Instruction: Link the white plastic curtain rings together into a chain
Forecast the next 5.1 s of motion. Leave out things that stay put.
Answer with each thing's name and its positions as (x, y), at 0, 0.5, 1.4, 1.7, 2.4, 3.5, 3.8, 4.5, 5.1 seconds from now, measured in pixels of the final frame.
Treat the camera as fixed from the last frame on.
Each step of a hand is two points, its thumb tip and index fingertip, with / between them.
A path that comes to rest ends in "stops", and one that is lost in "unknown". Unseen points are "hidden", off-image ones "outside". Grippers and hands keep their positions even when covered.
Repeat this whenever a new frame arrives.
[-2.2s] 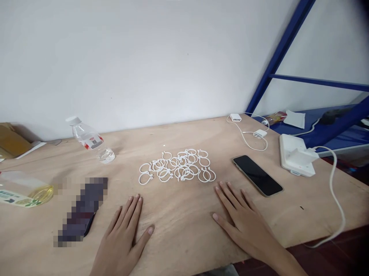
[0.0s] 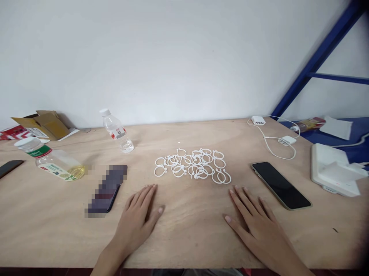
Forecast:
white plastic curtain ring: (179, 171) (178, 170) (179, 175) (179, 175) (179, 175) (177, 191) stops
white plastic curtain ring: hidden hidden (180, 164) (180, 164) (180, 164) (176, 172) (175, 174) (175, 176) (166, 175)
left hand: (159, 205)/(158, 183) (175, 176)/(175, 179) (180, 175)/(179, 168) (180, 176)/(180, 169) (180, 176)/(180, 171) (174, 169)/(174, 179) (173, 168)/(172, 180) (178, 173)/(173, 185) (170, 172)/(162, 181)
right hand: (228, 216)/(229, 188) (192, 190)/(187, 189) (186, 169)/(182, 171) (185, 169)/(184, 174) (185, 169)/(184, 174) (182, 176)/(177, 175) (184, 169)/(179, 168) (181, 169)/(181, 178) (183, 166)/(181, 176)

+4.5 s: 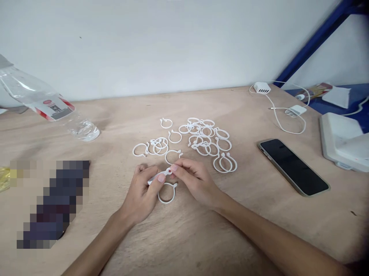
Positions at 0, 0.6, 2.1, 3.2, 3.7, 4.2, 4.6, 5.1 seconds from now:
white plastic curtain ring: (160, 176) (146, 177) (150, 178) (154, 186) (152, 178) (158, 178) (166, 172) (166, 172)
white plastic curtain ring: (173, 157) (173, 157) (170, 157) (159, 165) (163, 169) (161, 162) (162, 167) (159, 165)
left hand: (164, 171)/(159, 189) (152, 171)/(140, 186) (154, 171)/(144, 187) (156, 175)/(169, 173) (164, 168)/(166, 172) (164, 173)/(163, 157) (168, 176)/(166, 158) (151, 166)/(164, 177)
right hand: (170, 165)/(170, 178) (172, 159)/(169, 174) (166, 174)/(165, 164) (169, 179)/(159, 182) (168, 177)/(161, 181) (167, 165)/(169, 166) (163, 166)/(163, 175) (177, 153)/(170, 163)

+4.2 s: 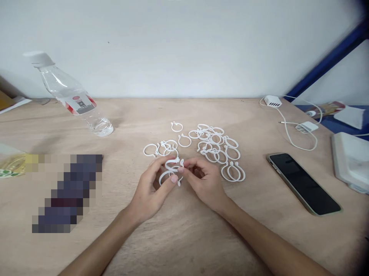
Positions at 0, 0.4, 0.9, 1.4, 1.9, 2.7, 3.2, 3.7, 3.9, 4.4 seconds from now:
white plastic curtain ring: (169, 179) (178, 183) stops
white plastic curtain ring: (174, 164) (176, 169) (174, 167) (173, 171) (172, 177) (172, 177) (170, 176) (177, 188) (189, 203) (189, 203)
white plastic curtain ring: (171, 154) (171, 154) (171, 154) (171, 154) (171, 154) (171, 154) (173, 154) (183, 155) (185, 155) (166, 172)
left hand: (177, 175)/(175, 159) (180, 178)/(177, 160) (167, 167)/(177, 179) (165, 172)/(172, 182) (171, 173)/(168, 189) (172, 172)/(175, 188) (168, 171)/(162, 189) (182, 190)/(183, 178) (186, 193)/(186, 173) (166, 168)/(169, 162)
right hand: (179, 168)/(180, 168) (178, 168)/(176, 176) (192, 157)/(183, 166) (182, 165)/(178, 169) (181, 164)/(176, 176) (184, 161)/(180, 181) (175, 161)/(173, 161) (186, 156)/(184, 156) (189, 153)/(189, 152) (174, 168)/(175, 173)

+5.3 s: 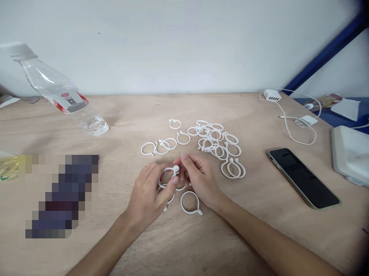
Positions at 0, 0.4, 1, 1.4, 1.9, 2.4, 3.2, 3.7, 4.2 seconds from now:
white plastic curtain ring: (168, 176) (161, 173) (163, 179) (163, 177) (161, 177) hidden hidden hidden hidden
white plastic curtain ring: (170, 143) (170, 143) (170, 143) (172, 143) (176, 159) (174, 171) (169, 183) (170, 176) (168, 178)
left hand: (173, 174)/(172, 171) (161, 169)/(159, 185) (168, 172)/(160, 188) (167, 172)/(166, 182) (169, 171)/(174, 166) (169, 175)/(172, 181) (179, 185)/(168, 190) (171, 176)/(169, 188) (172, 178)/(164, 190)
right hand: (180, 153)/(174, 166) (178, 159)/(173, 172) (173, 161)/(174, 175) (173, 146)/(169, 147) (181, 164)/(177, 169) (182, 163)/(178, 171) (175, 168)/(166, 175) (184, 159)/(173, 171) (176, 160)/(175, 173)

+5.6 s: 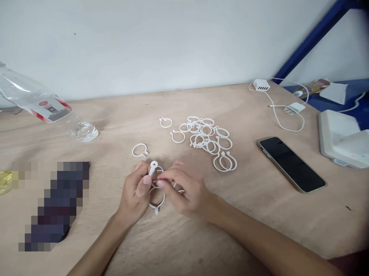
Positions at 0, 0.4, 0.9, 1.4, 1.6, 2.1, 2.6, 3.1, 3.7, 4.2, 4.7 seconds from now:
white plastic curtain ring: (152, 171) (156, 174) (159, 180) (154, 183) (155, 185) (164, 180) hidden hidden hidden hidden hidden
white plastic curtain ring: (158, 178) (165, 182) hidden hidden hidden hidden hidden hidden hidden hidden hidden
white plastic curtain ring: (140, 150) (140, 150) (140, 150) (140, 150) (138, 151) (171, 155) (156, 182) (154, 181) (159, 180) hidden hidden
white plastic curtain ring: (178, 137) (178, 137) (178, 137) (178, 137) (178, 137) (178, 137) (178, 137) (178, 137) (177, 137) (160, 161) (156, 166)
left hand: (151, 172)/(150, 186) (157, 173)/(151, 189) (164, 178)/(156, 192) (158, 183)/(156, 193) (160, 181)/(152, 193) (169, 183)/(167, 173) (162, 181)/(159, 187) (160, 177)/(153, 192) (163, 175)/(161, 185) (158, 171)/(162, 159) (152, 166)/(160, 165)
right hand: (161, 181)/(157, 185) (174, 153)/(168, 161) (161, 164)/(167, 177) (147, 154)/(150, 152) (144, 156)/(146, 153) (178, 150)/(178, 150) (164, 169)/(162, 173) (164, 166)/(165, 180) (176, 142)/(174, 140) (162, 169)/(162, 173) (159, 177)/(153, 180)

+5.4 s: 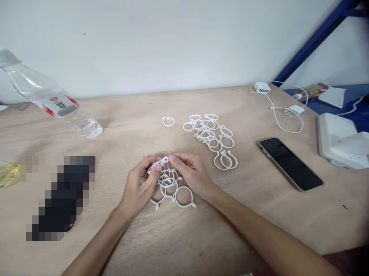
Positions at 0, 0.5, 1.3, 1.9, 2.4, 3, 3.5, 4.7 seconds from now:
white plastic curtain ring: (168, 121) (168, 121) (163, 140) (164, 164) (158, 166) (163, 171) (165, 171) hidden
white plastic curtain ring: (223, 162) (223, 162) (223, 162) (223, 162) (223, 162) (223, 162) (215, 165) (157, 166)
left hand: (162, 162)/(164, 161) (164, 164)/(166, 161) (167, 167)/(163, 151) (162, 170)/(166, 171) (158, 170)/(164, 177) (165, 175)/(163, 182) (169, 171)/(170, 172) (158, 166)/(167, 165)
right hand: (168, 156)/(161, 164) (167, 156)/(162, 163) (166, 141)/(164, 146) (168, 155)/(166, 158) (169, 152)/(163, 167) (174, 160)/(170, 169) (212, 167)/(214, 166) (167, 177)/(162, 183)

